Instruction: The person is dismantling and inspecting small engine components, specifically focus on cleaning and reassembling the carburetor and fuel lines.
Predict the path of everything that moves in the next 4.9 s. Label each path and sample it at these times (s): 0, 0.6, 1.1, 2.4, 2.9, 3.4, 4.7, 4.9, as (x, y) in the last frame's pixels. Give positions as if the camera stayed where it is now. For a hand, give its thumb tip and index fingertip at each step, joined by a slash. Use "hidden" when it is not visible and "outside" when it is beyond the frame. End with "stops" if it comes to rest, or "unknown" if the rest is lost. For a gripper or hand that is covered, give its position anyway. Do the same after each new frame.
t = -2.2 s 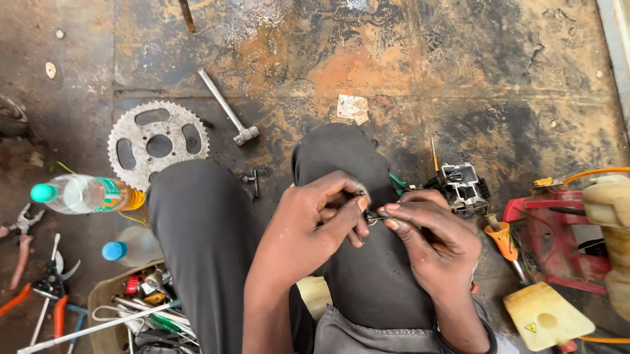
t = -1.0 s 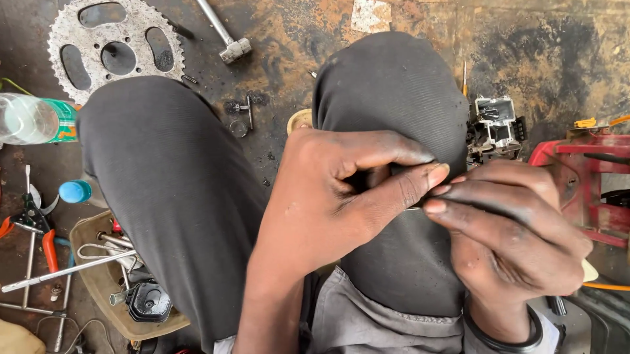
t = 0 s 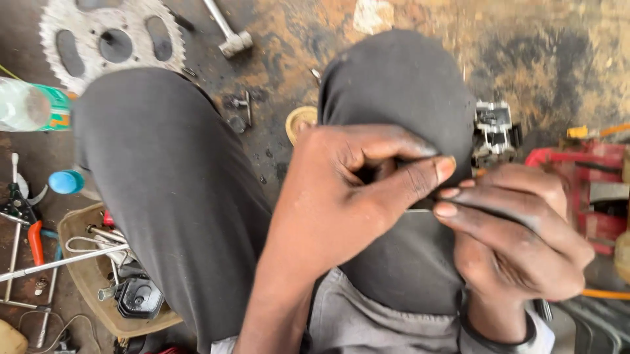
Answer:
small dark metal part with thin wire spring: (425, 205) (430, 200) (445, 193) hidden hidden hidden hidden hidden
left hand: (438, 167)/(441, 165) (448, 164)/(453, 159) (447, 170)/(447, 164) (411, 167)/(394, 182) (408, 154)/(388, 173) (409, 152)/(389, 168) (413, 174)/(395, 153) (409, 167)/(398, 148)
right hand: (447, 200)/(451, 196) (464, 198)/(464, 192) (482, 199)/(467, 189) (425, 215)/(423, 196) (429, 185)/(425, 171) (457, 184)/(449, 169) (450, 150)/(452, 162) (443, 147)/(447, 165)

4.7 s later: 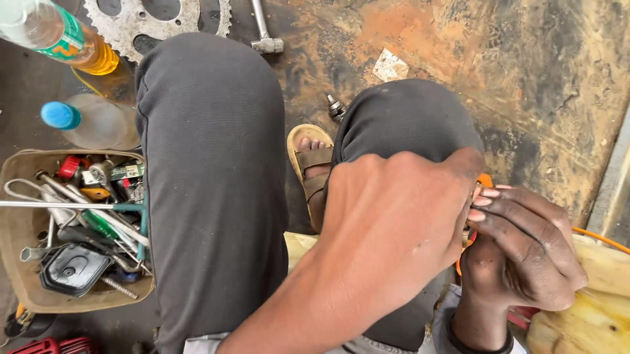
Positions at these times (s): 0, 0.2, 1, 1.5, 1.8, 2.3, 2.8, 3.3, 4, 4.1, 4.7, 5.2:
small dark metal part with thin wire spring: hidden hidden hidden (474, 216) (471, 214) (445, 222) hidden hidden hidden hidden hidden hidden
left hand: (468, 206)/(456, 183) (466, 199)/(457, 180) (488, 185)/(458, 190) (489, 200)/(461, 183) (484, 199)/(467, 182) (481, 197)/(457, 185) (468, 199)/(464, 185) (482, 237)/(488, 223) (488, 230)/(500, 210) (497, 231)/(499, 215) (498, 229)/(516, 210) (485, 219)/(497, 212)
right hand: (482, 199)/(480, 209) (476, 194)/(474, 210) (483, 206)/(480, 208) (489, 219)/(497, 218) (490, 205)/(494, 208) (476, 232)/(470, 219) (490, 222)/(484, 217) (472, 222)/(489, 234) (476, 224)/(493, 226) (475, 229)/(498, 227) (458, 231)/(473, 226) (462, 260)/(465, 239)

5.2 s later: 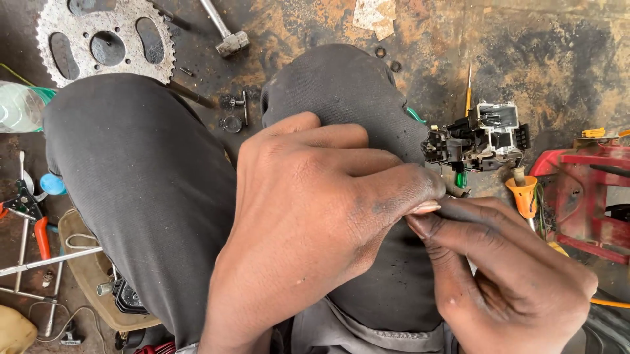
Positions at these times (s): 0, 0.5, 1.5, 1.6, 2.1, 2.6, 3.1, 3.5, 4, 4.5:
left hand: (418, 199)/(426, 188) (414, 211)/(426, 200) (425, 219)/(413, 218) (417, 217)/(418, 210) (410, 226)/(418, 219) (406, 221)/(412, 221) (433, 237)/(421, 232) (450, 225)/(446, 223) (440, 221)/(446, 210) (429, 213)/(421, 211)
right hand: (438, 239)/(434, 214) (433, 234)/(446, 215) (443, 252)/(448, 235) (447, 249)/(450, 228) (442, 243)/(453, 231) (445, 250)/(446, 230) (452, 264)/(455, 241) (448, 263)/(459, 250) (434, 251)/(457, 248) (436, 256)/(440, 241)

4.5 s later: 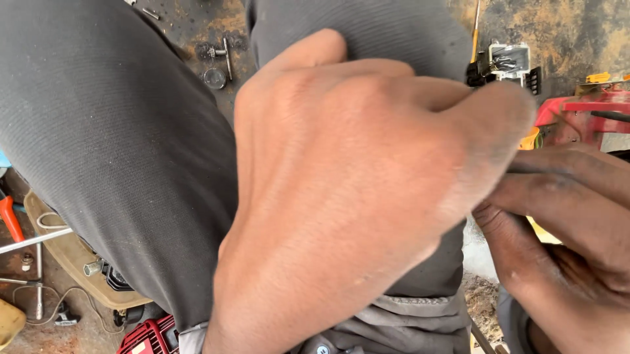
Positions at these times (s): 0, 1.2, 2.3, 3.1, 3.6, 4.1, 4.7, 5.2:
left hand: (473, 142)/(464, 139) (468, 147)/(455, 152) (457, 143)/(472, 122) (459, 180)/(498, 136) unknown
right hand: (466, 202)/(472, 183) (462, 215)/(471, 186) (475, 164)/(487, 146) (413, 197)/(453, 170) unknown

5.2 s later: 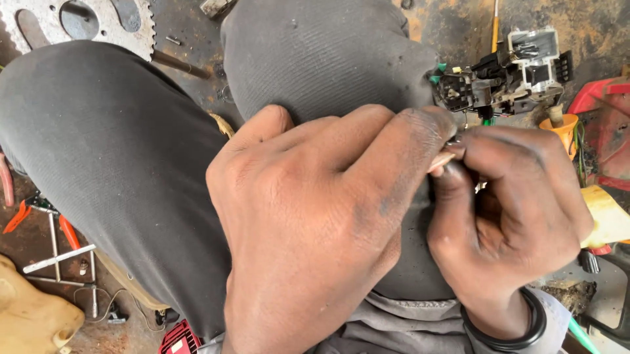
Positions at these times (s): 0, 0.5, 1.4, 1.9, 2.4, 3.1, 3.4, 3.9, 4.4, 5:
small dark metal part with thin wire spring: (455, 144) (447, 151) (442, 145) (452, 151) (462, 150) (444, 132) (460, 139) (459, 139) (453, 143) (451, 144)
left hand: (416, 145)/(432, 124) (405, 150)/(424, 131) (418, 142)/(426, 129) (421, 147)/(420, 131) (426, 146)/(423, 133) (430, 144)/(426, 122) (431, 143)/(429, 121) (424, 142)/(425, 117) (414, 155)/(434, 122) (415, 157)/(431, 124)
right hand: (458, 164)/(459, 158) (467, 165)/(464, 163) (473, 153)/(473, 152) (482, 173)/(472, 158) (478, 178)/(476, 167) (481, 151)/(483, 145) (489, 157)/(494, 150) (487, 167)/(488, 163) (471, 161)/(471, 162) (464, 192)/(460, 176)

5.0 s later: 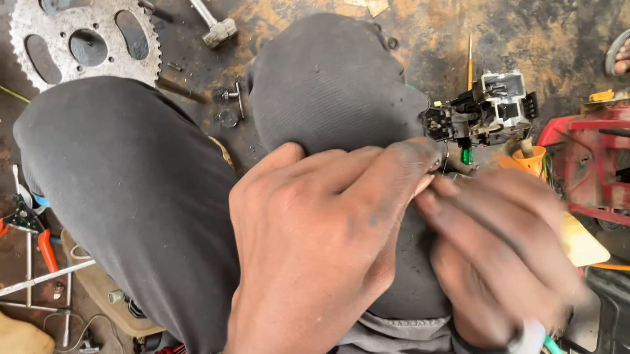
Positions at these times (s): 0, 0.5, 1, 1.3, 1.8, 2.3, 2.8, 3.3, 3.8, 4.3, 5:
small dark metal part with thin wire spring: (439, 165) (436, 166) (439, 160) (434, 163) (441, 160) (430, 171) (434, 160) (436, 152) (440, 154) (433, 164) (424, 177)
left hand: (410, 176)/(423, 149) (407, 175)/(422, 148) (411, 170)/(421, 146) (413, 172)/(423, 143) (409, 174)/(422, 154) (410, 175)/(421, 153) (413, 169)/(421, 151) (416, 162)/(416, 149) (423, 166)/(421, 152) (418, 190)/(421, 174) (424, 191)/(428, 168)
right hand: (450, 207)/(446, 193) (431, 200)/(441, 184) (442, 179)/(442, 179) (447, 183)/(443, 179) (458, 187)/(451, 167) (440, 188)/(441, 179) (451, 179)/(450, 167) (459, 184)/(450, 166) (460, 180)/(456, 165) (449, 178)/(448, 170) (449, 182)/(443, 162)

